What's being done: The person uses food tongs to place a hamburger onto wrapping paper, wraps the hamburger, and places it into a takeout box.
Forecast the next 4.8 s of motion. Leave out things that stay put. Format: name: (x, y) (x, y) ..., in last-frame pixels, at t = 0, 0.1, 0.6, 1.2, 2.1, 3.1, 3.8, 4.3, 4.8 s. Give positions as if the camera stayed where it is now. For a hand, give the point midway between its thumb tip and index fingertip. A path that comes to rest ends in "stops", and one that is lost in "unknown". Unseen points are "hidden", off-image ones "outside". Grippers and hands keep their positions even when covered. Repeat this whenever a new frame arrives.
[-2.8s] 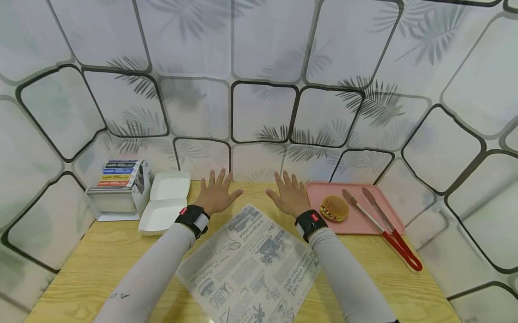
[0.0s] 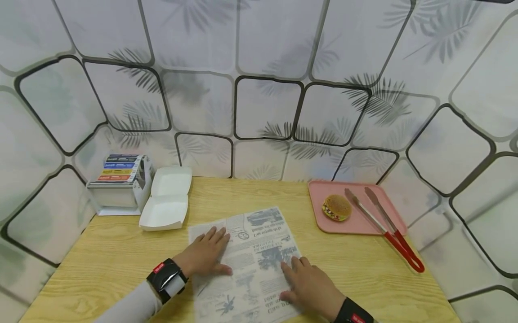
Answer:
red-handled metal tongs: (386, 228) (386, 228) (386, 228) (386, 228) (385, 227) (384, 224) (374, 230) (369, 236) (368, 234)
right hand: (280, 281) (279, 284) (273, 296) (270, 298) (393, 237) (390, 237) (383, 251) (378, 254) (379, 251)

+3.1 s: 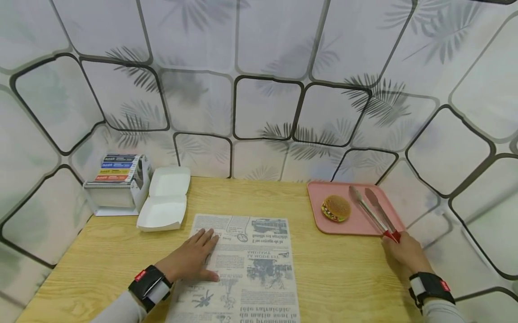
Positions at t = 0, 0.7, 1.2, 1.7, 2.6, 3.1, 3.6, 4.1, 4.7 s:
sesame bun hamburger: (335, 209) (335, 209) (335, 209) (336, 208) (289, 204) (243, 252) (242, 261) stops
red-handled metal tongs: (384, 225) (373, 231) (369, 237) (368, 235) (331, 236) (285, 270) (284, 276) (283, 274) (350, 228)
right hand: (390, 238) (382, 252) (378, 255) (378, 252) (343, 246) (305, 278) (302, 283) (303, 281) (359, 244)

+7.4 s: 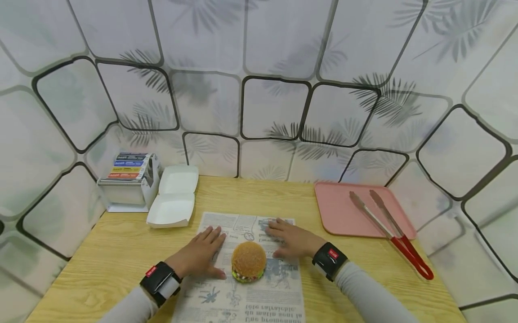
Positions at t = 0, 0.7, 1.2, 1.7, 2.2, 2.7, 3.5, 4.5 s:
newsprint-patterned wrapping paper: (244, 267) (244, 268) (252, 265) (256, 254) stops
sesame bun hamburger: (248, 261) (248, 261) (255, 259) (256, 249) stops
right hand: (269, 241) (268, 243) (280, 250) (285, 252) stops

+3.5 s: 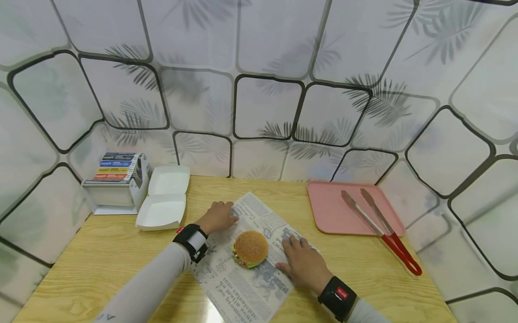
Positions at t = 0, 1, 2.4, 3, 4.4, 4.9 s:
newsprint-patterned wrapping paper: (250, 255) (250, 255) (248, 265) stops
left hand: (235, 211) (238, 208) (231, 235) (229, 247) (254, 257) (254, 257)

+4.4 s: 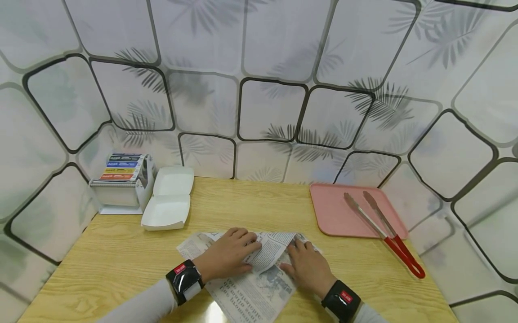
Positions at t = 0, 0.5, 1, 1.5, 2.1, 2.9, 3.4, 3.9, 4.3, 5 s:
newsprint-patterned wrapping paper: (252, 268) (252, 268) (252, 269) (251, 268) (255, 257) (252, 251) stops
left hand: (258, 257) (258, 258) (257, 258) (257, 259) (256, 259) (247, 238) (249, 228) (247, 225) (248, 230) (256, 243)
right hand: (285, 257) (285, 262) outside (257, 322) (267, 276) (267, 243) (264, 236) stops

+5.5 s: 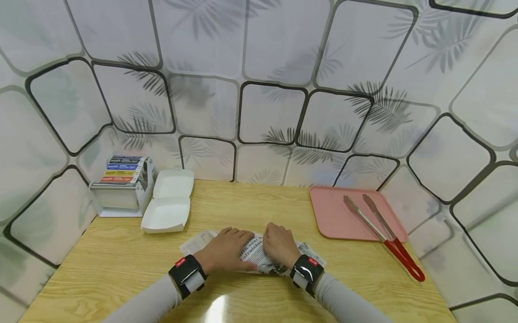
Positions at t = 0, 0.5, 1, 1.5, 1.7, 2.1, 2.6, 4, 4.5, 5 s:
newsprint-patterned wrapping paper: (254, 253) (254, 255) (254, 256) (255, 256) (254, 256) (254, 256) (254, 256) (264, 258) stops
left hand: (255, 250) (254, 250) (249, 256) (245, 255) (245, 254) (247, 252) (248, 254) (256, 256) (256, 258) unknown
right hand: (266, 235) (256, 240) (261, 255) (263, 252) (264, 251) (263, 251) (264, 251) (279, 248) (295, 254) (290, 250)

